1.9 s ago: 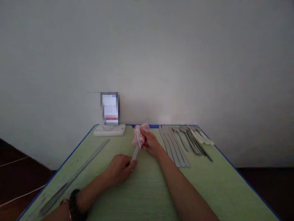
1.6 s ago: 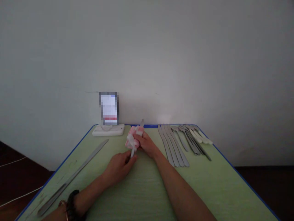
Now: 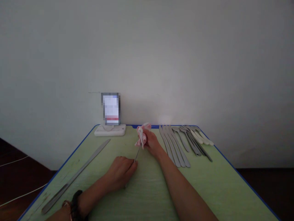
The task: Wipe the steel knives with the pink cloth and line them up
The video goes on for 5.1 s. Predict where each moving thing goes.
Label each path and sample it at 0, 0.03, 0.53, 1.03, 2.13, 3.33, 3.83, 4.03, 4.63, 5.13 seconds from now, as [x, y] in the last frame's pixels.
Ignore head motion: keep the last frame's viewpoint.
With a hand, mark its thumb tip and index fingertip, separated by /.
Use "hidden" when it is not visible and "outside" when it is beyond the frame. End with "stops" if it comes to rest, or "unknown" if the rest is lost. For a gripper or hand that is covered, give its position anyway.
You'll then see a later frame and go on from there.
pink and white cloth: [142, 134] [141, 135] [152, 131] hidden [147, 132] [143, 135] [139, 133] [141, 129] [147, 112] [131, 132]
steel table knife: [137, 154] [137, 154] [142, 155] [137, 154] [139, 143] [141, 140] [141, 133] [147, 136] [144, 132] [135, 132]
left hand: [137, 161]/[131, 173] [137, 161]/[131, 173] [139, 166]/[132, 176] [136, 162]/[130, 171] [133, 150]/[130, 165] [133, 152]/[131, 157] [134, 153]/[130, 163] [136, 156]/[131, 168] [139, 156]/[140, 160] [137, 156]/[136, 159]
right hand: [142, 128]/[141, 136] [141, 128]/[140, 136] [156, 123]/[150, 125] unknown

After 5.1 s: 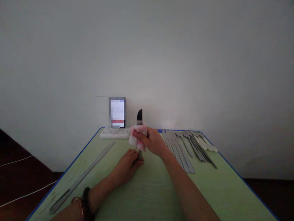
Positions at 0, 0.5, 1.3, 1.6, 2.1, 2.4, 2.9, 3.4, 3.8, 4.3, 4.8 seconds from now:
pink and white cloth: [138, 136] [151, 125] [148, 127] [152, 119] [150, 119] [148, 124] [141, 148] [150, 119] [149, 126] [147, 129] [132, 139]
steel table knife: [140, 136] [148, 140] [146, 138] [147, 136] [148, 136] [147, 138] [141, 136] [146, 136] [147, 137] [147, 132] [139, 125]
left hand: [141, 160]/[140, 164] [142, 159]/[139, 165] [141, 159]/[138, 165] [141, 159]/[139, 165] [141, 159]/[139, 164] [141, 160]/[139, 164] [140, 159]/[141, 161] [140, 158]/[138, 163] [139, 158]/[138, 163] [139, 153]/[143, 156] [131, 151]/[130, 158]
right hand: [135, 131]/[135, 135] [151, 119]/[152, 129] [148, 123]/[151, 134] [155, 116]/[152, 111] [152, 117]/[155, 115] [149, 121]/[150, 115] [140, 147]/[138, 145] [151, 116]/[148, 115] [148, 125]/[147, 124] [148, 126]/[146, 129] [132, 137]/[132, 134]

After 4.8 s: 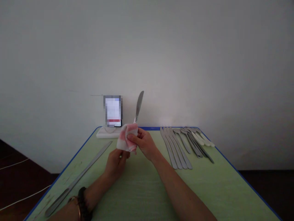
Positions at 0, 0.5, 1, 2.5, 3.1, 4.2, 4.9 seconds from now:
pink and white cloth: [128, 138] [146, 123] [135, 138] [167, 121] [156, 130] hidden [195, 121]
steel table knife: [135, 123] [144, 136] [139, 131] [153, 142] [149, 145] [158, 144] [165, 148]
left hand: [127, 149]/[128, 157] [136, 154]/[133, 161] [137, 151]/[135, 160] [140, 159]/[138, 169] [142, 160]/[142, 157] [154, 151]/[150, 147] [162, 153]/[161, 140]
right hand: [128, 135]/[128, 132] [147, 120]/[145, 122] [139, 130]/[135, 133] [174, 109]/[166, 113] [163, 120]/[154, 123] unknown

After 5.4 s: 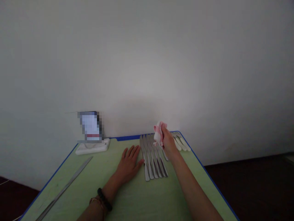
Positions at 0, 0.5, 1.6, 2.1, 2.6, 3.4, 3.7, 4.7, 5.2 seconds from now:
pink and white cloth: [159, 133] [142, 150] [129, 157] [135, 153] [130, 152] [122, 151] [123, 153] [125, 152] [123, 154]
steel table knife: [65, 188] [65, 188] [95, 189] [117, 165] [114, 154] [122, 157] [124, 159] [128, 156] [126, 157]
left hand: [143, 160]/[140, 147] [120, 178]/[123, 163] [84, 197]/[87, 194] [110, 169]/[112, 170] [108, 167]/[113, 163] [115, 166]/[120, 172] [115, 168]/[121, 173] [117, 180]/[115, 170] [116, 182]/[116, 173]
right hand: [161, 123]/[154, 128] [154, 136]/[145, 144] [127, 155]/[128, 154] [134, 152]/[133, 153] unknown

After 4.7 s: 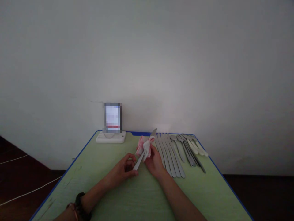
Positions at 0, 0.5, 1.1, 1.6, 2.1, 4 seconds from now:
pink and white cloth: [145, 147] [143, 149] [140, 150] [139, 151] [136, 154] [140, 152]
steel table knife: [145, 152] [144, 153] [144, 146] [144, 145] [142, 145] [145, 147]
left hand: [139, 173]/[135, 163] [139, 174]/[137, 166] [139, 165]/[134, 165] [138, 165]/[137, 169] [137, 166]/[138, 173] [138, 161]/[136, 171]
right hand: [149, 142]/[144, 143] [146, 144]/[141, 146] [143, 147]/[141, 148] [141, 149]/[139, 149] [136, 155]/[135, 151] [136, 157]/[136, 151]

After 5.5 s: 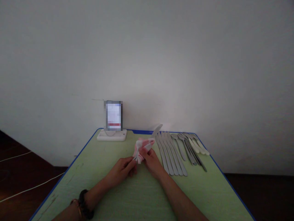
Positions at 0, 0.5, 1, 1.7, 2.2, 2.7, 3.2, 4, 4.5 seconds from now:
pink and white cloth: [143, 149] [141, 151] [140, 151] [162, 137] [156, 140] [145, 147] hidden hidden [150, 148]
steel table knife: [145, 148] [143, 148] [141, 153] [147, 156] [146, 155] [142, 152] [149, 153] [149, 154] [145, 155]
left hand: [137, 159]/[135, 170] [138, 161]/[134, 173] [136, 159]/[134, 173] [139, 167]/[130, 176] [140, 167]/[133, 175] [137, 162]/[137, 168] [138, 165]/[139, 167] [137, 165]/[137, 166] [138, 163]/[139, 165]
right hand: [140, 148]/[139, 152] [138, 151]/[138, 154] [138, 151]/[139, 156] [161, 134]/[158, 144] [155, 136]/[154, 146] [144, 143]/[146, 157] unknown

